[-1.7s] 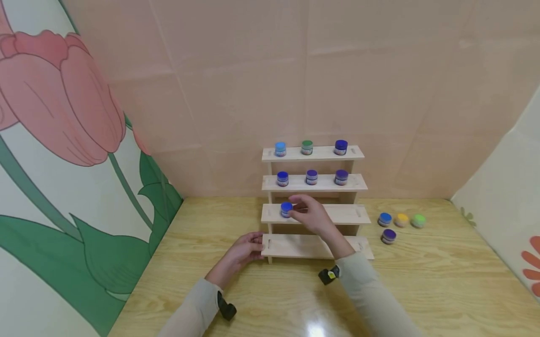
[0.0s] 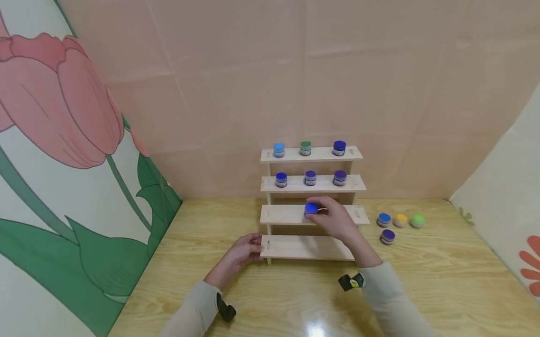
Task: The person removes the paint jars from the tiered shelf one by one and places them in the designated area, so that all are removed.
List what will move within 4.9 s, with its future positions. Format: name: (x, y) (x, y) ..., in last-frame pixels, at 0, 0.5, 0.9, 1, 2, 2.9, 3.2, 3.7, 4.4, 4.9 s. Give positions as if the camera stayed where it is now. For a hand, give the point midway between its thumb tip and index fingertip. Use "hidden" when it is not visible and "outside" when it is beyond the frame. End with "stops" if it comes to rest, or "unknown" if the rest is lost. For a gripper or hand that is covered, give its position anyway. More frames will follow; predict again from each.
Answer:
blue-lidded paint jar: (311, 211) (336, 212) (358, 213) (364, 214) (405, 228) (412, 233) (410, 234) (408, 235) stops
right hand: (318, 208) (342, 209) (364, 209) (369, 210) (411, 223) (418, 229) (417, 231) (415, 231) (416, 229) (410, 211)

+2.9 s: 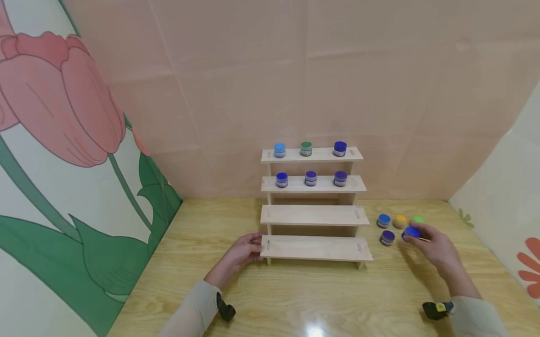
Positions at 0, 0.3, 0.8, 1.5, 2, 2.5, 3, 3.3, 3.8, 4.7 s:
left hand: (274, 242) (274, 242) (274, 242) (274, 242) (274, 242) (265, 222) (265, 209) (270, 208) (274, 209) (275, 211)
right hand: (417, 230) (416, 232) (415, 232) (415, 230) (410, 212) (391, 193) (378, 185) (370, 181) (362, 177) (352, 174)

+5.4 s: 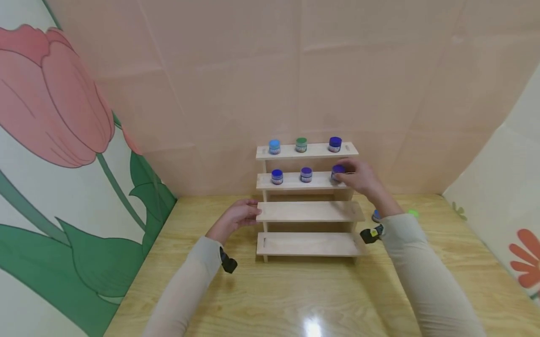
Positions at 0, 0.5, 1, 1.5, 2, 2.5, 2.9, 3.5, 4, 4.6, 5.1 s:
dark purple paint jar: (337, 173) (361, 174) (391, 187) (411, 201) (420, 215) (425, 223) (426, 228) (421, 230) stops
right hand: (345, 171) (367, 171) (398, 182) (417, 198) (427, 211) (431, 220) (432, 224) (430, 216) (390, 181) (349, 173) (329, 171)

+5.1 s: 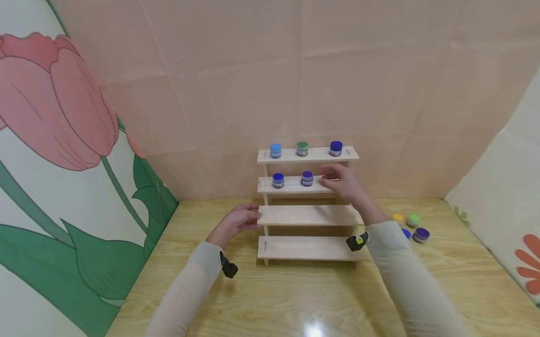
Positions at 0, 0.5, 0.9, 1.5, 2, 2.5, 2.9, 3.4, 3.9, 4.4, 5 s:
violet paint jar: (307, 178) (307, 178) (307, 178) (315, 179) (340, 183) (363, 196) (382, 212) (396, 230) (399, 243) (397, 252) (394, 255)
right hand: (330, 175) (321, 175) (317, 176) (323, 176) (349, 181) (372, 194) (391, 210) (405, 229) (408, 244) (406, 252) (403, 254)

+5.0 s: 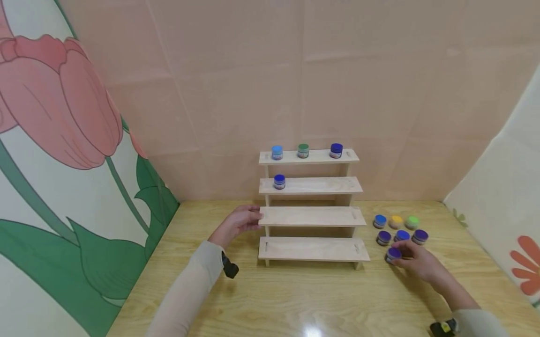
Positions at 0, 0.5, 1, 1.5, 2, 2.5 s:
right hand: (402, 255) (402, 229) (370, 195) (340, 186) (319, 182) (307, 178)

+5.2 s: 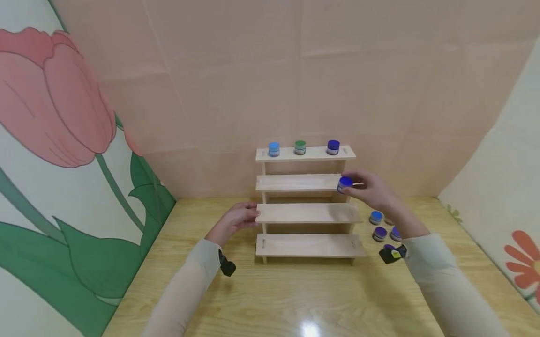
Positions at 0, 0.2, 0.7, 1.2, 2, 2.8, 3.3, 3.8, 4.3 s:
deep blue paint jar: (345, 184) (358, 189) (390, 206) (406, 224) (410, 244) (408, 250) stops
right hand: (352, 183) (366, 186) (398, 204) (415, 222) (418, 243) (416, 246) (415, 210) (386, 173) (368, 156)

